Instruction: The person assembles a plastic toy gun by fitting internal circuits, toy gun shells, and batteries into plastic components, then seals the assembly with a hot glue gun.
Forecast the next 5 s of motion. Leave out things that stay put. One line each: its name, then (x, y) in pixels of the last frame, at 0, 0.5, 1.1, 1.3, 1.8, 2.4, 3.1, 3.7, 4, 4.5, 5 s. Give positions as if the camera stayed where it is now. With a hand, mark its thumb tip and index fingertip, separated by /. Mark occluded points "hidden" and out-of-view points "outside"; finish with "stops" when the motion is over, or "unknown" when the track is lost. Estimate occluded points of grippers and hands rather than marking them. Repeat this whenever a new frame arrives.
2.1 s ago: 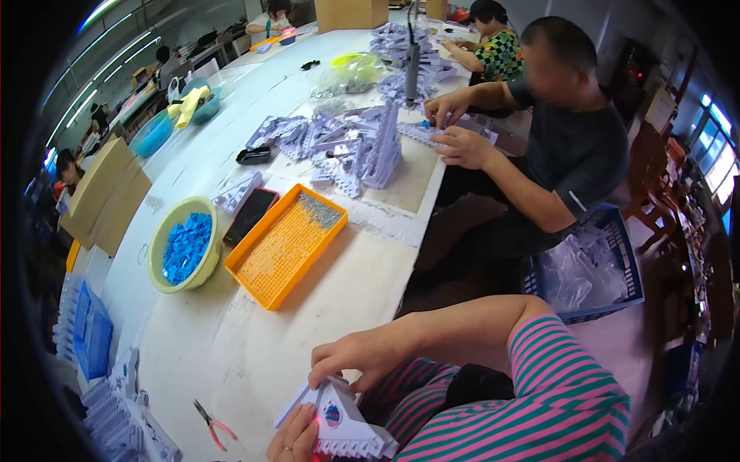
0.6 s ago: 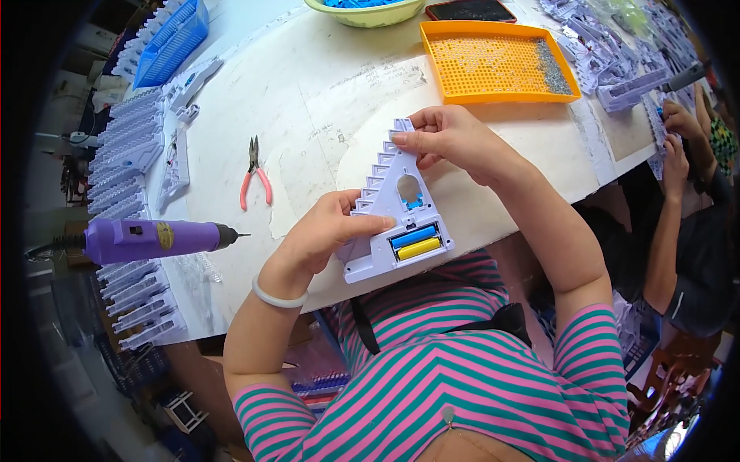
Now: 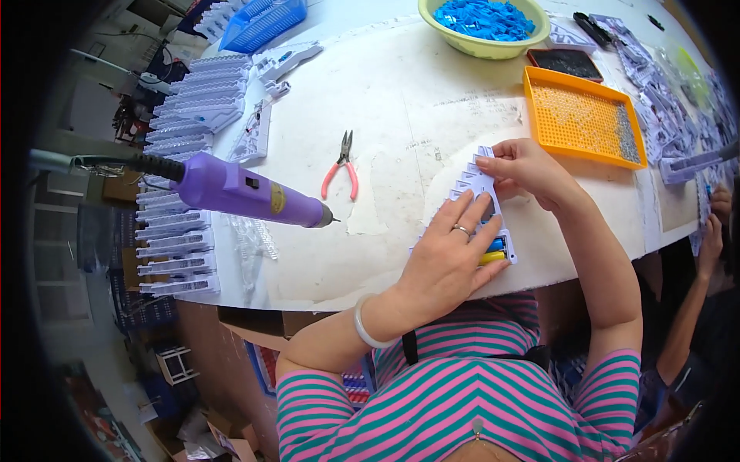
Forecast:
white plastic toy gun body with batteries: (480, 202) (472, 219) (473, 173) (474, 208) (474, 206) (475, 207) (480, 203) (464, 225) stops
purple electric screwdriver: (249, 193) (249, 193) (244, 137) outside (587, 25) (579, 30) (578, 35) (637, 48) (629, 56) (579, 31) (570, 34)
orange perforated screw tray: (584, 118) (584, 118) (584, 118) (584, 118) (584, 118) (584, 118) (584, 118) (567, 121) (545, 115) stops
left hand: (498, 262)/(498, 219) (493, 265)/(497, 223) (481, 262)/(486, 217) (485, 260)/(484, 219) (486, 264)/(484, 221) (487, 268)/(483, 223) (482, 245)/(489, 210) (531, 171)/(536, 163) (495, 155)/(491, 149) (459, 118)/(462, 106) (441, 167)/(440, 140)
right hand: (474, 160)/(478, 164) (366, 156)/(359, 137) (279, 180)/(268, 143) (512, 17)/outside (538, 31)/(545, 26) (531, 34)/(541, 27) (532, 41)/(538, 35) (578, 43)/(584, 35) (573, 51)/(575, 46) (528, 39)/(531, 30) (520, 42)/(523, 37)

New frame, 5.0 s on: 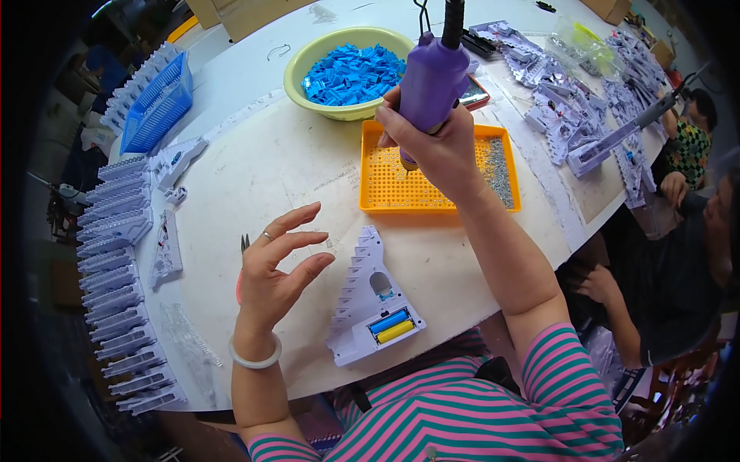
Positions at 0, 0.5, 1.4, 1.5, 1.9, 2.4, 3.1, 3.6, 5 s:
white plastic toy gun body with batteries: (372, 304) (372, 304) (372, 304) (372, 304) (372, 304) (387, 288) (384, 291) (385, 291) (382, 284)
purple electric screwdriver: (431, 90) (429, 93) (505, 108) (482, 125) (455, 163) (441, 160) (404, 176) (379, 190) (458, 94)
left hand: (333, 263)/(324, 237) (351, 251)/(342, 232) (375, 235)/(374, 215) (371, 242)/(369, 230) (378, 284)/(358, 248) (411, 326)/(398, 278) stops
right hand: (381, 113)/(384, 103) (378, 115)/(383, 107) (360, 149)/(356, 118) (341, 166)/(339, 132) (324, 211)/(317, 183) (343, 202)/(342, 182) (328, 246)/(317, 234) (324, 246)/(315, 222) (402, 116)/(413, 104)

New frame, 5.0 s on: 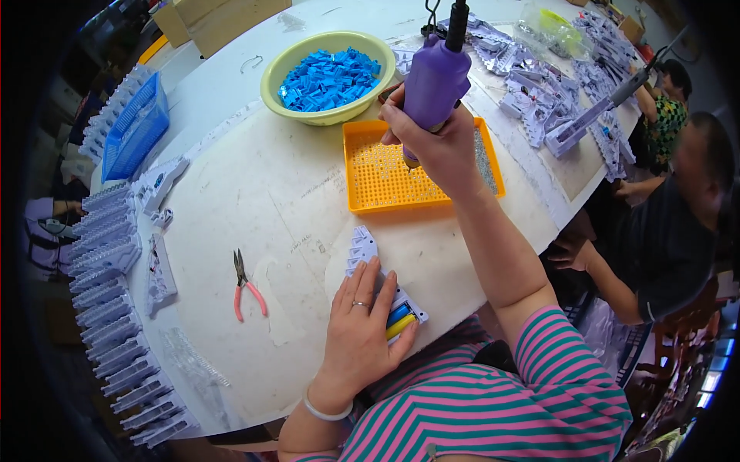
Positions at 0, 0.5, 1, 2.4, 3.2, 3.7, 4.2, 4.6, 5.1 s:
white plastic toy gun body with batteries: (379, 283) (381, 283) (373, 306) hidden (378, 303) (343, 280) (350, 290) stops
purple electric screwdriver: (435, 90) (437, 88) (479, 112) (399, 193) (282, 212) (462, 99) (428, 94) (375, 103) (536, 156)
left hand: (412, 324)/(392, 279) (413, 320)/(393, 275) (374, 242)/(361, 220) unknown
right hand: (383, 116)/(392, 103) (387, 116)/(394, 106) (349, 177)/(349, 146) (322, 276)/(310, 273) (291, 270)/(289, 239) (409, 127)/(418, 111) (386, 134)/(396, 112) (365, 139)/(379, 118) (400, 196)/(389, 155)

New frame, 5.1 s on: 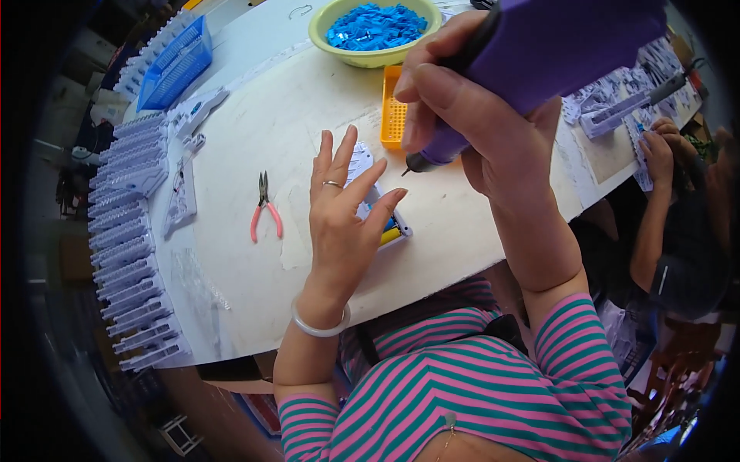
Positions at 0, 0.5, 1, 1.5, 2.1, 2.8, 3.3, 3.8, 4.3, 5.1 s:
purple electric screwdriver: (549, 60) (486, 34) (446, 35) (446, 36) (452, 36) (454, 31) (443, 35) (445, 38) (453, 33) (485, 75)
left hand: (393, 194)/(384, 169) (387, 206)/(376, 185) (360, 214)/(357, 195) (359, 203)/(361, 184) (371, 181)/(368, 166) (387, 172)/(389, 156) (377, 182)/(380, 164) (377, 182)/(381, 164) (378, 176)/(378, 159) (367, 211)/(369, 201)
right hand: (428, 77)/(423, 48) (418, 52)/(418, 39) (397, 54)/(402, 46) (396, 58)/(405, 47) (403, 53)/(404, 47) (404, 48)/(405, 40) (396, 52)/(398, 46) (395, 55)/(397, 50) (399, 50)/(401, 43) (419, 111)/(411, 62)

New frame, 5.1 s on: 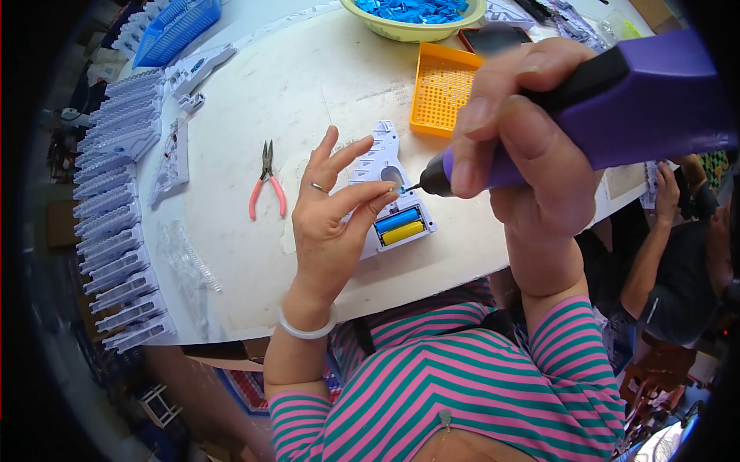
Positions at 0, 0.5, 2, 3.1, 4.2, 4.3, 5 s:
purple electric screwdriver: (613, 110) (602, 102) (538, 105) (441, 108) (510, 28) (510, 28) (505, 21)
left hand: (388, 200)/(393, 190) (389, 211)/(396, 199) (397, 251)/(397, 236) (394, 249)/(395, 237) (385, 255)/(387, 238) stops
right hand: (526, 120)/(526, 57) (483, 134)/(485, 72) (394, 162)/(403, 125) (360, 176)/(367, 148) (454, 30)/(456, 25) stops

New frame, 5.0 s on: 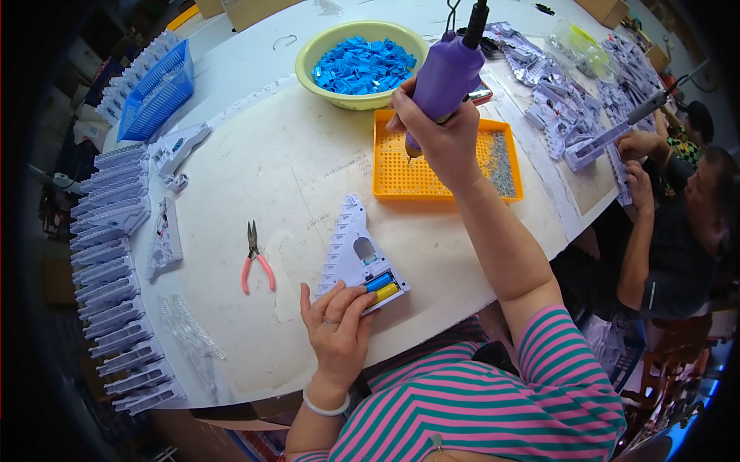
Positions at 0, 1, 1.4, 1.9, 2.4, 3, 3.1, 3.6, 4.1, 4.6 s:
white plastic toy gun body with batteries: (355, 260) (358, 274) (358, 274) (358, 274) (353, 286) (353, 293) (353, 292) (350, 285) (347, 288) (363, 257)
purple electric screwdriver: (445, 81) (478, 68) (464, 101) (404, 172) (361, 202) (296, 222) (283, 221) (257, 208) (297, 209) (461, 167)
left hand: (372, 313)/(369, 298) (351, 260)/(341, 244) (351, 243)/(346, 238) (352, 310)/(328, 289) (351, 321)/(356, 307) (350, 319)/(352, 307) (349, 319)/(352, 307) (348, 315)/(349, 306) (353, 318)/(352, 306) (346, 287)/(326, 269)
right hand: (398, 96)/(399, 91) (399, 90)/(400, 73) (317, 167)/(321, 133) (292, 250)/(286, 226) (282, 274)/(278, 264) (264, 303)/(260, 266) (262, 301)/(257, 266) (256, 273)/(252, 244) (265, 287)/(266, 251) (362, 207)/(358, 179)

